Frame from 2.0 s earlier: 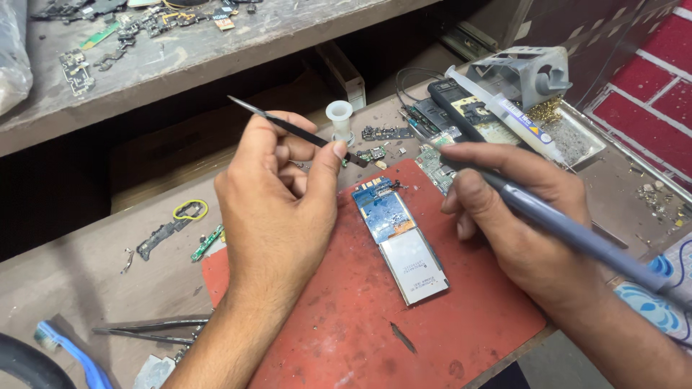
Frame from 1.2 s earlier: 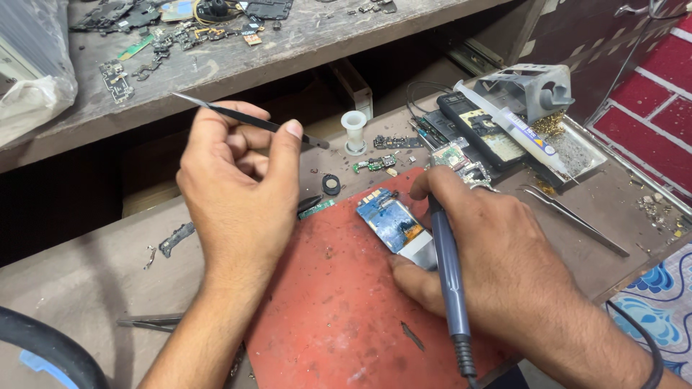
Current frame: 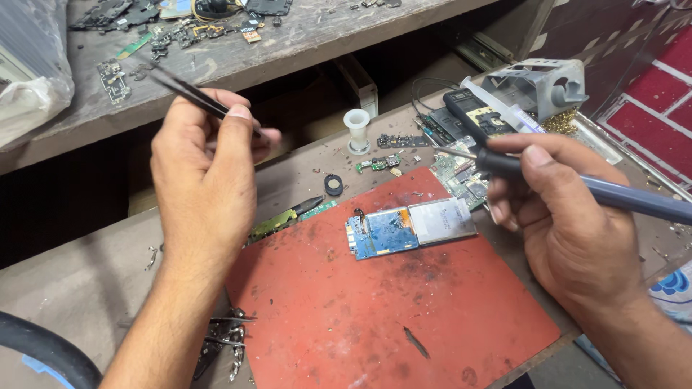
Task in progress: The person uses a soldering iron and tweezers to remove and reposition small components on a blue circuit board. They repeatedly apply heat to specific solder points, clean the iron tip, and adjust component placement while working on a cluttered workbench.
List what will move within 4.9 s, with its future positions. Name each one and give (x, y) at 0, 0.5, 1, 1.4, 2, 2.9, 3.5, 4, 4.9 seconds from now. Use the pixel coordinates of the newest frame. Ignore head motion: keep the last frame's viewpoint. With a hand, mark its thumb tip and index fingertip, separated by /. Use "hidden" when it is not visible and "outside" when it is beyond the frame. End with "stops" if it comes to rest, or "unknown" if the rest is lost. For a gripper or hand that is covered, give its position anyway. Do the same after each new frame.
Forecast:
black metal tweezers: (203, 100) (243, 107) (337, 171) (293, 131) (275, 127) (329, 165) (336, 158) (428, 202) (394, 205)
blue-gray soldering iron: (578, 187) (568, 194) (568, 198) (567, 199) (566, 199) (569, 199) (570, 200) (571, 235) (600, 216)
small oval black speaker: (333, 185) (333, 185) (322, 173) (313, 164) (296, 165) (339, 175) (347, 183) hidden hidden
left hand: (238, 102)/(247, 106) (270, 126)/(272, 120) (335, 182)/(333, 163) (298, 148)/(300, 149) (272, 158)/(291, 152) (333, 173)/(329, 159) (340, 166)/(337, 155) (426, 207)/(419, 171) (406, 224)/(398, 182)
right hand: (540, 152)/(498, 148) (488, 195)/(475, 175) (488, 195)/(475, 175) (487, 198)/(474, 175) (486, 195)/(474, 175) (489, 194)/(473, 176) (493, 191)/(476, 172) (468, 225)/(467, 173) (502, 192)/(514, 148)

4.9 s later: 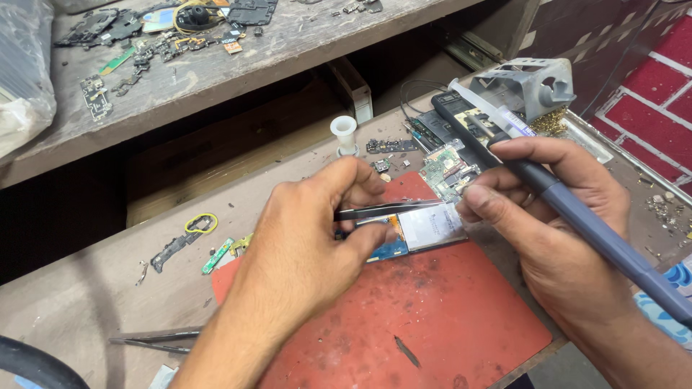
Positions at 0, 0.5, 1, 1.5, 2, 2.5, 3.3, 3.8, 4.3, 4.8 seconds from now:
black metal tweezers: (376, 211) (378, 208) (409, 212) (392, 239) (380, 227) (405, 220) (350, 200) (367, 203) (361, 202) (337, 186)
blue-gray soldering iron: (578, 216) (592, 211) (604, 205) (594, 209) (587, 211) (581, 210) (533, 216) (520, 216) stops
blue circuit board with silver screen: (403, 232) (405, 232) (411, 213) (407, 227) (395, 223) (403, 217) (379, 225) stops
left hand: (389, 229)/(380, 187) (401, 247)/(378, 194) (401, 223)/(399, 205) (399, 257)/(386, 231) (396, 252)/(371, 212) (417, 237)/(399, 208) (367, 211)/(395, 172) (390, 216)/(397, 191) (389, 210)/(392, 187) (354, 205)/(365, 205)
right hand: (483, 194)/(494, 151) (496, 182)/(513, 138) (515, 173)/(542, 133) (502, 178)/(525, 133) (496, 183)/(513, 140) (492, 184)/(510, 141) (444, 206)/(444, 162) (430, 204)/(427, 157) (431, 201)/(427, 160) (432, 191)/(427, 156)

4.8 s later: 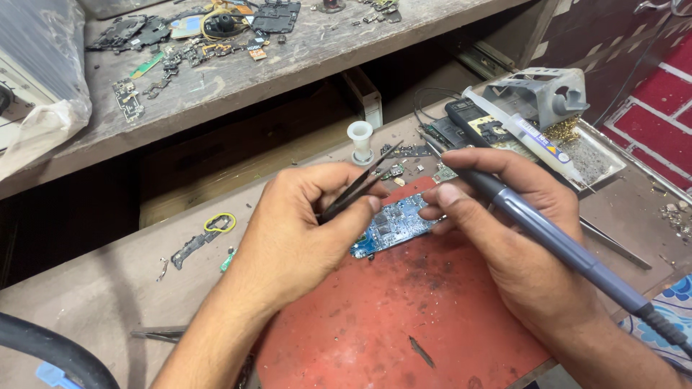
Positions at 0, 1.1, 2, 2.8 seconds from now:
black metal tweezers: (355, 188) (370, 223) stops
blue-gray soldering iron: (532, 221) (525, 253) stops
left hand: (371, 207)/(382, 207) (356, 240)/(369, 228) (363, 239)/(369, 227) (364, 238)/(371, 222)
right hand: (449, 195)/(444, 160) (448, 260)/(437, 247) stops

